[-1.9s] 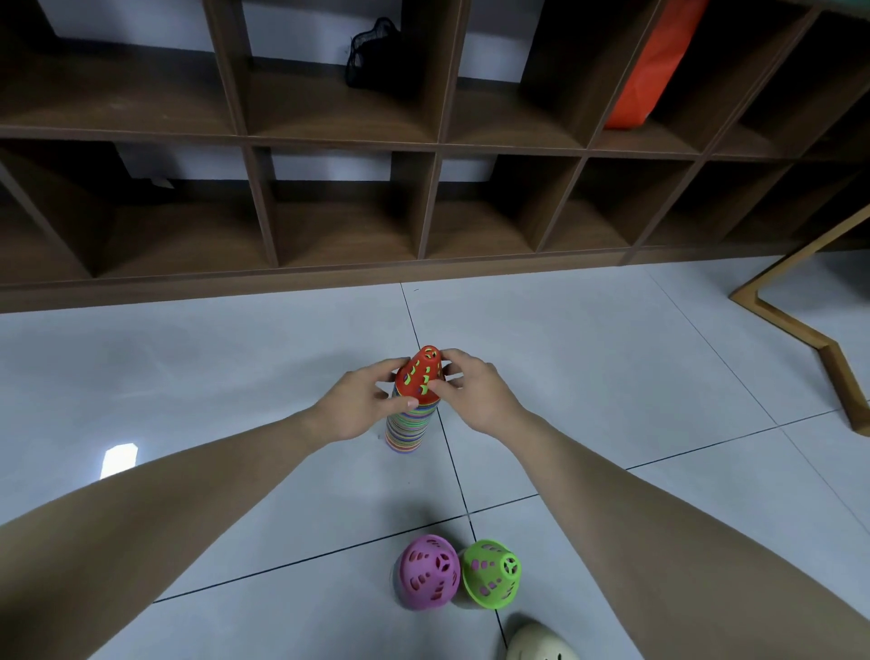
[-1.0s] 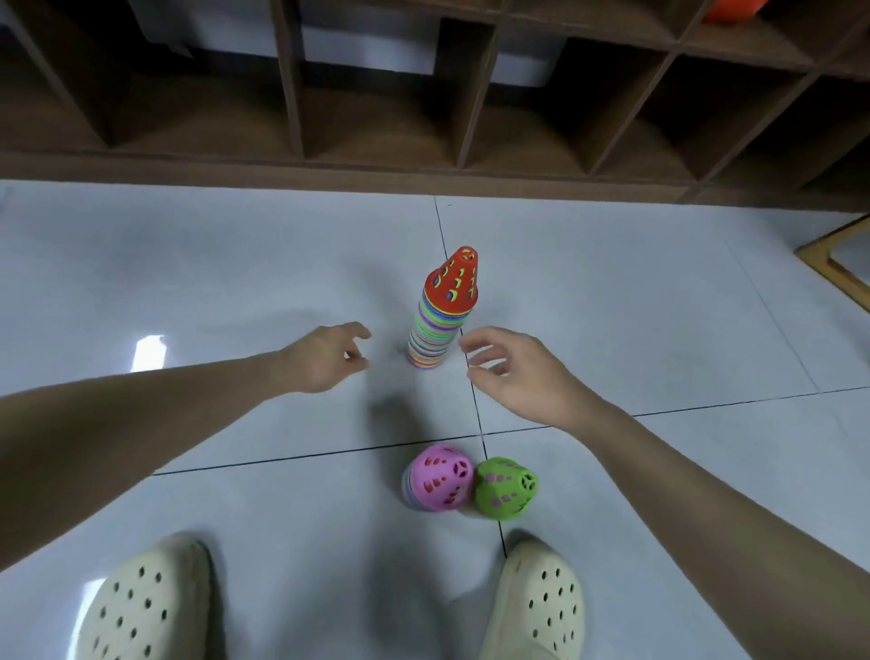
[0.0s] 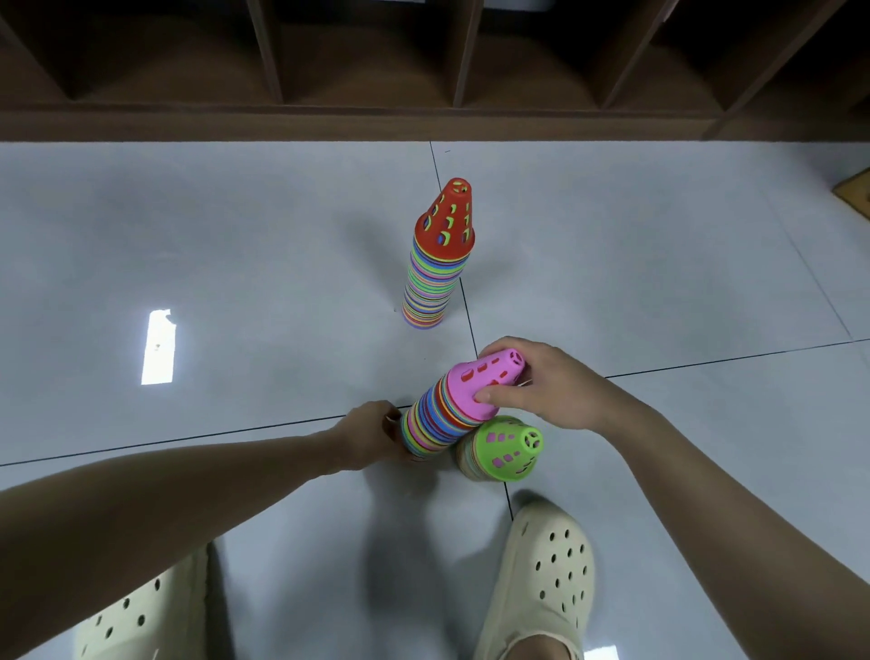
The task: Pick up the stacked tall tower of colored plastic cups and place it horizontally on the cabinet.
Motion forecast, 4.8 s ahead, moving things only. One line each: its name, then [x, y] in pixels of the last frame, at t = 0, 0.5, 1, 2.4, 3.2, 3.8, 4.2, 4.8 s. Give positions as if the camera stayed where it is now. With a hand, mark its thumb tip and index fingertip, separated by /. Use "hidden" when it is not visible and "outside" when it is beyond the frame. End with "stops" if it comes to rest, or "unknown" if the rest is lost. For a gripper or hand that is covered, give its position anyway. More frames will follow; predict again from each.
pink-topped stack of colored cups: [458, 403] [500, 331] [609, 124] [481, 133] [464, 150] [470, 141] [482, 151] [482, 151]
left hand: [418, 460]/[404, 432] [427, 384]/[420, 344] [458, 246]/[460, 163] [457, 254]/[429, 198] [444, 263]/[418, 223] [433, 255]/[404, 212] [428, 271]/[407, 249] [436, 418]/[449, 404]
right hand: [476, 398]/[480, 368] [551, 319]/[551, 308] [809, 18]/[734, 35] [479, 99]/[514, 40] [455, 130]/[487, 71] [464, 143]/[495, 79] [518, 182]/[536, 137] [501, 473]/[527, 398]

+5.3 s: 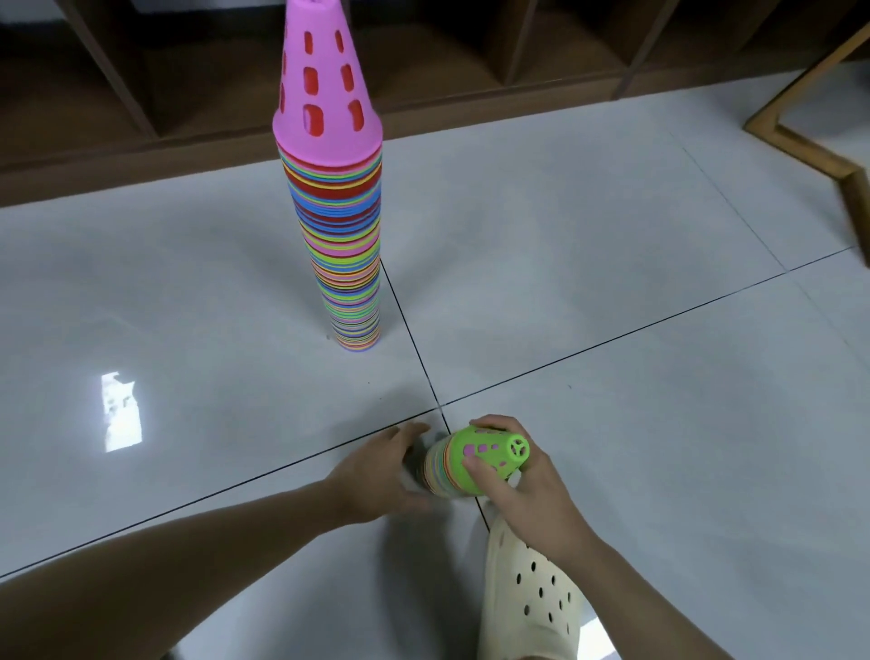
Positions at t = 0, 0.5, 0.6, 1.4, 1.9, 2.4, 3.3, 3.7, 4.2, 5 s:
green-topped stack of colored cups: [470, 461] [496, 447] [500, 448] [568, 299] hidden hidden outside outside outside outside
left hand: [435, 509]/[426, 422] [444, 493]/[436, 445] [447, 495]/[441, 441] [439, 366]/[431, 302] unknown
right hand: [467, 462]/[475, 434] [519, 426]/[511, 425] [519, 434]/[517, 423] [580, 281]/[590, 269] unknown

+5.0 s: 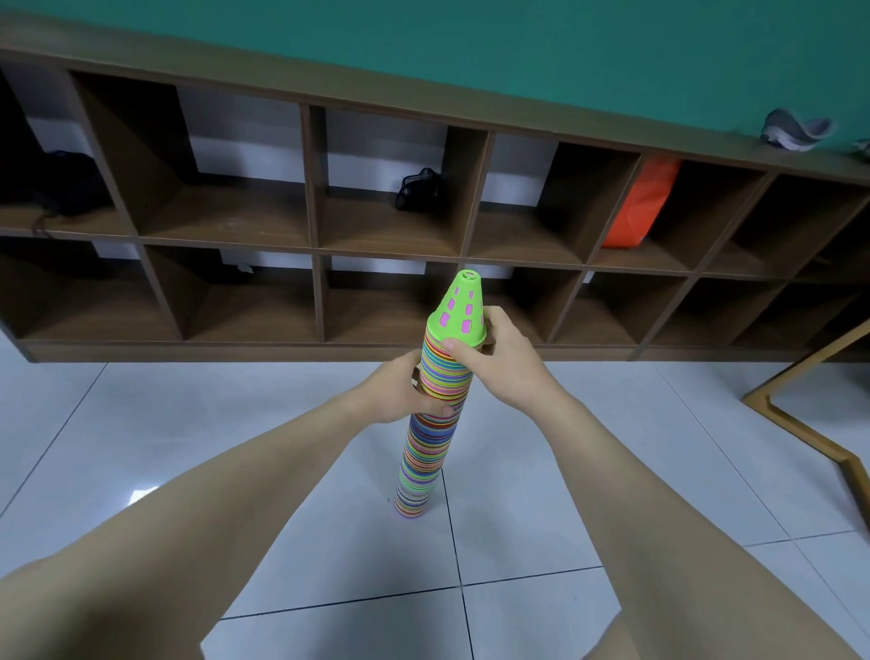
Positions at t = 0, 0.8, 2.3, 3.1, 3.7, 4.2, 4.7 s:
red-topped stack of colored cups: [416, 489] [414, 472] [432, 477] [441, 477] [446, 482] [448, 484] [400, 438]
pink-topped stack of colored cups: [430, 437] [419, 414] [474, 410] [488, 406] [499, 411] [505, 409] [493, 372]
green-topped stack of colored cups: [453, 340] [454, 335] [544, 331] [559, 329] [575, 332] [579, 328] [607, 299]
left hand: [452, 410]/[446, 367] [383, 526]/[367, 493] [393, 519]/[408, 503] [403, 484]/[411, 501] [411, 479]/[419, 489] [414, 489]/[423, 484] [368, 439]/[381, 432]
right hand: [441, 339]/[464, 316] [440, 313]/[467, 299] [524, 311]/[530, 308] [542, 308]/[550, 306] [560, 308]/[567, 311] [568, 301]/[570, 304] [618, 267]/[617, 275]

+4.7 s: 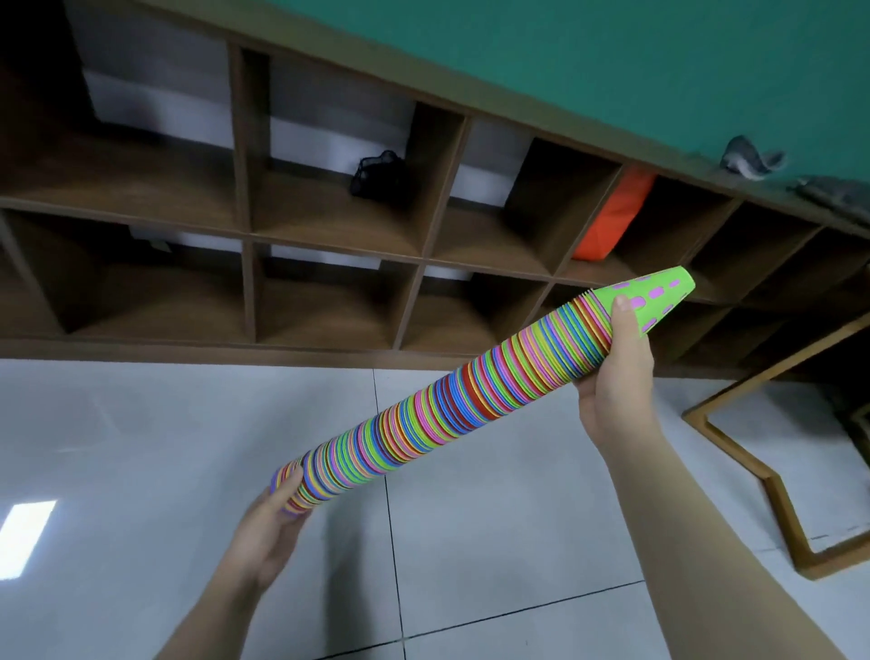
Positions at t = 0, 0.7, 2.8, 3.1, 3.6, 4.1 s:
red-topped stack of colored cups: [340, 465] outside hidden hidden hidden outside
pink-topped stack of colored cups: [455, 404] [350, 263] hidden hidden outside outside
green-topped stack of colored cups: [591, 329] [665, 237] hidden hidden outside outside
left hand: [300, 476]/[316, 463] outside unknown
right hand: [613, 298]/[607, 304] [763, 196]/[669, 209] unknown

